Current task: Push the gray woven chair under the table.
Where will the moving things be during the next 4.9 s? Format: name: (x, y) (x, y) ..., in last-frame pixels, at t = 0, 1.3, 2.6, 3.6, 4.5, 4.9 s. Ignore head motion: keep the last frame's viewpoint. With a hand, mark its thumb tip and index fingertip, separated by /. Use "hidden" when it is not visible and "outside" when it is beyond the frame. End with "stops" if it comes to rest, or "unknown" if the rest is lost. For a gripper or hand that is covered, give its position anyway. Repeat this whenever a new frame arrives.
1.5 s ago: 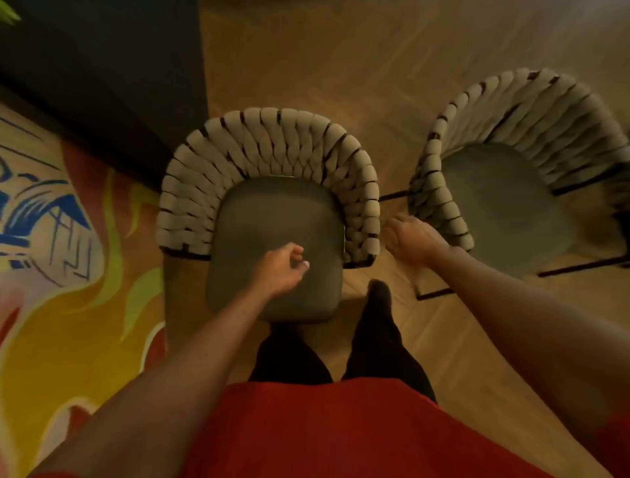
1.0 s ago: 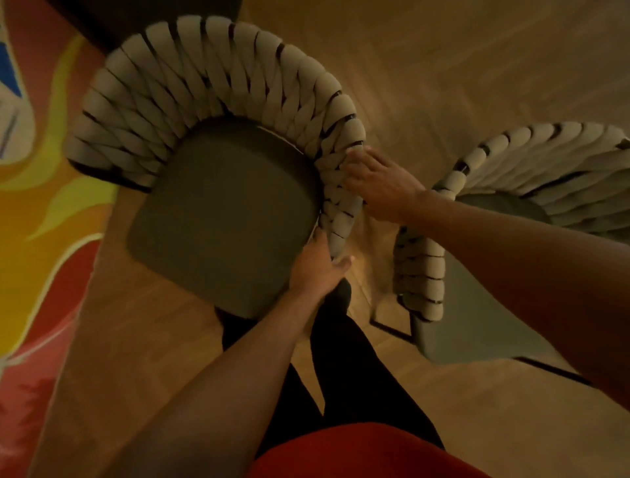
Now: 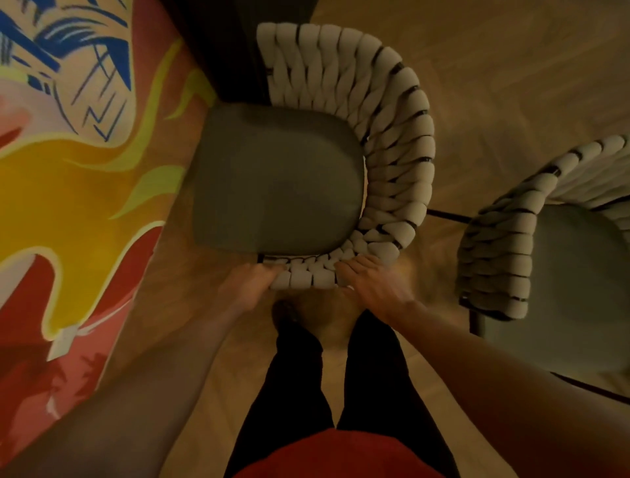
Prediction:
gray woven chair with olive-gray seat: (315, 168) (325, 184) (331, 193) (314, 120) outside outside
left hand: (264, 283)/(284, 264) (262, 278)/(272, 270) (297, 293)/(303, 275) (267, 216)/(279, 185) (340, 68)/(337, 60) (367, 6)/(360, 7)
right hand: (341, 286)/(342, 265) (346, 291)/(358, 271) (399, 280)/(414, 250) (319, 229)/(346, 218) (387, 82)/(407, 89) (415, 20)/(430, 33)

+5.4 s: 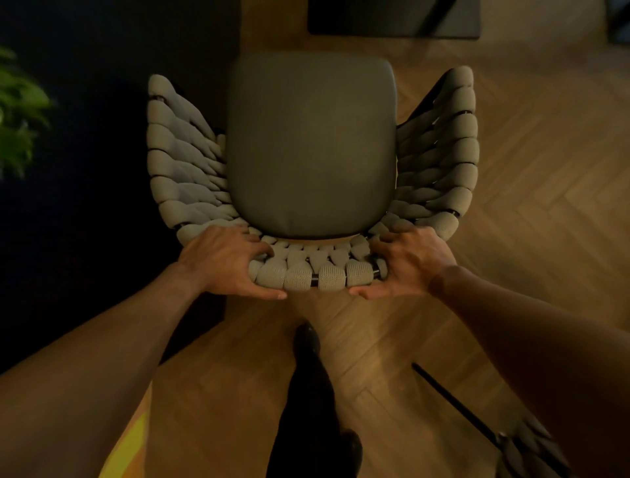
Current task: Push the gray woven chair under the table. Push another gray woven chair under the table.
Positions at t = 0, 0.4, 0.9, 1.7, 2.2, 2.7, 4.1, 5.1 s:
gray woven chair with olive-gray seat: (313, 175) (313, 51) outside outside outside outside hidden hidden
left hand: (286, 294)/(276, 250) (285, 182)/(277, 158) (291, 87)/(285, 79) (286, 9)/(279, 17) (293, 23)/(275, 16) (415, 36)/(404, 49) outside outside
right hand: (352, 292)/(377, 256) (349, 184)/(374, 167) (354, 95)/(379, 93) (344, 22)/(368, 37) (377, 25)/outside (499, 167)/(487, 185) outside outside

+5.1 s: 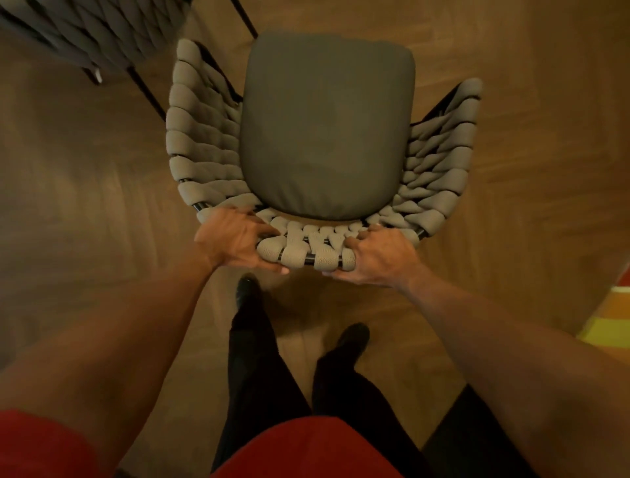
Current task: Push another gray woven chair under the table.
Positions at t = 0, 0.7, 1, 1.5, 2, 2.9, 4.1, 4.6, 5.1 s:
gray woven chair with olive-gray seat: (323, 153) (334, 129) (340, 104) (354, 110) (369, 145) (322, 122) (295, 174) (233, 237) (169, 301)
left hand: (290, 270)/(285, 228) (369, 236)/(340, 212) (385, 201)/(348, 180) (443, 194)/(392, 184) (522, 165)/(460, 183) (463, 102)/(411, 142) (388, 81)/(376, 135) (306, 153)/(310, 196) (226, 234)/(238, 269)
right hand: (325, 275)/(351, 247) (407, 224)/(411, 194) (418, 187)/(415, 160) (472, 166)/(457, 142) (526, 123)/(497, 98) (455, 66)/(422, 53) (365, 49)/(323, 76) (281, 120)/(249, 142) (197, 205)/(174, 217)

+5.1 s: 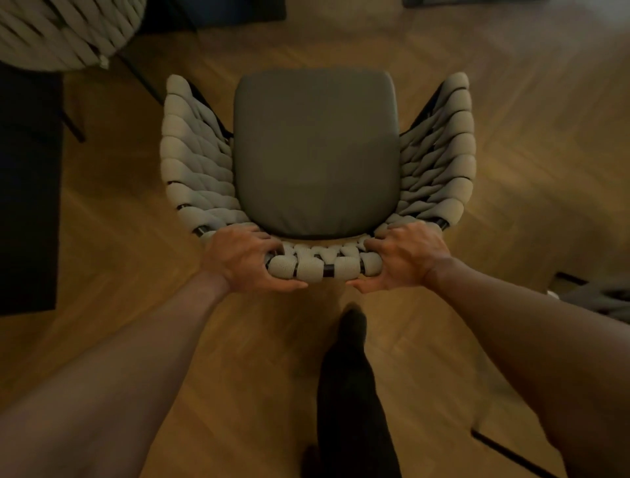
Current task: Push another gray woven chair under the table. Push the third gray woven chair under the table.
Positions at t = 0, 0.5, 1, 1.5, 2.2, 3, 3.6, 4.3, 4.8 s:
gray woven chair with olive-gray seat: (318, 177) (308, 86) (293, 12) outside outside outside outside hidden hidden
left hand: (305, 281)/(279, 254) (300, 146)/(271, 139) (285, 43)/(260, 49) outside outside outside (433, 26)/(422, 40) outside outside
right hand: (348, 285)/(367, 252) (339, 144)/(357, 132) (322, 39)/(337, 39) outside outside (340, 9)/(356, 36) (430, 164)/(418, 183) (609, 231)/(577, 243) outside

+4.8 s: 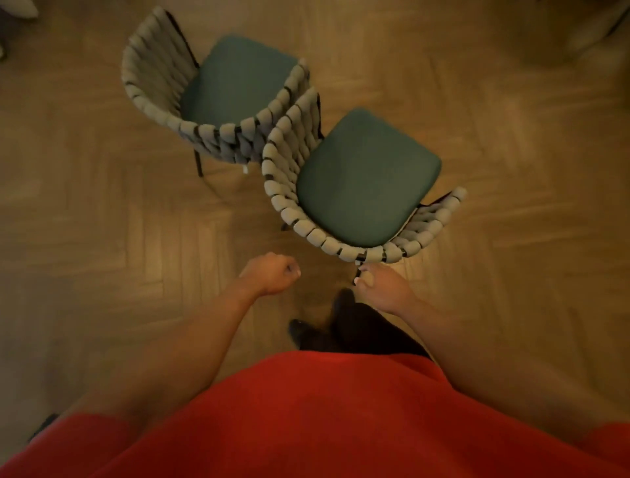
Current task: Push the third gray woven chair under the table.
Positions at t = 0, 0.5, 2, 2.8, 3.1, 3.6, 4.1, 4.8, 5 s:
gray woven chair with teal seat: (354, 185) (354, 199) (366, 224) (345, 254) (344, 261) (334, 247) (333, 257) (345, 275) (335, 278)
left hand: (298, 271)/(297, 274) (301, 223)/(307, 207) (321, 290)/(325, 271) (414, 361)/(382, 341) (458, 352)/(414, 342) (445, 302)/(416, 305) (454, 292)/(423, 287) (479, 252)/(452, 260) (468, 245)/(444, 259)
right hand: (357, 278)/(361, 270) (345, 251)/(361, 244) (378, 310)/(389, 289) (455, 341)/(438, 312) (483, 319)/(461, 294) (470, 267)/(447, 248) (477, 250)/(450, 234) (476, 205)/(449, 192) (461, 203)/(431, 196)

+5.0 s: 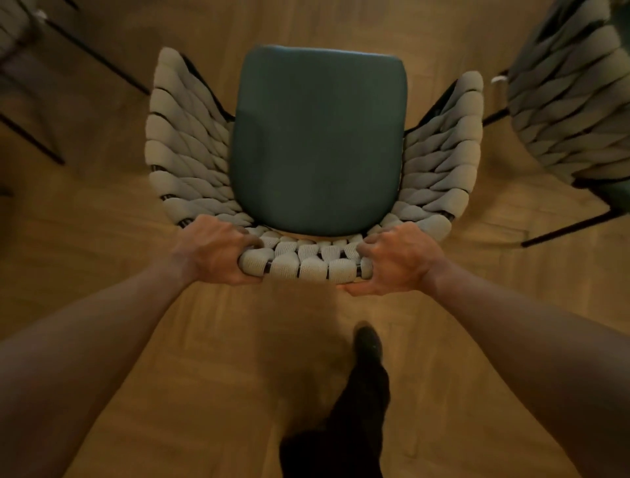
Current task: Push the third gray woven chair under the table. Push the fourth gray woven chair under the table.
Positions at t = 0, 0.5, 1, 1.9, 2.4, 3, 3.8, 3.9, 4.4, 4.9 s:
gray woven chair with teal seat: (315, 166) (322, 77) outside outside outside outside outside outside outside outside
left hand: (270, 275)/(269, 245) (311, 201)/(286, 188) (325, 128)/(294, 128) outside outside outside outside outside outside outside
right hand: (339, 288)/(371, 262) (380, 193)/(395, 170) (387, 100)/(382, 89) outside outside outside outside outside outside outside

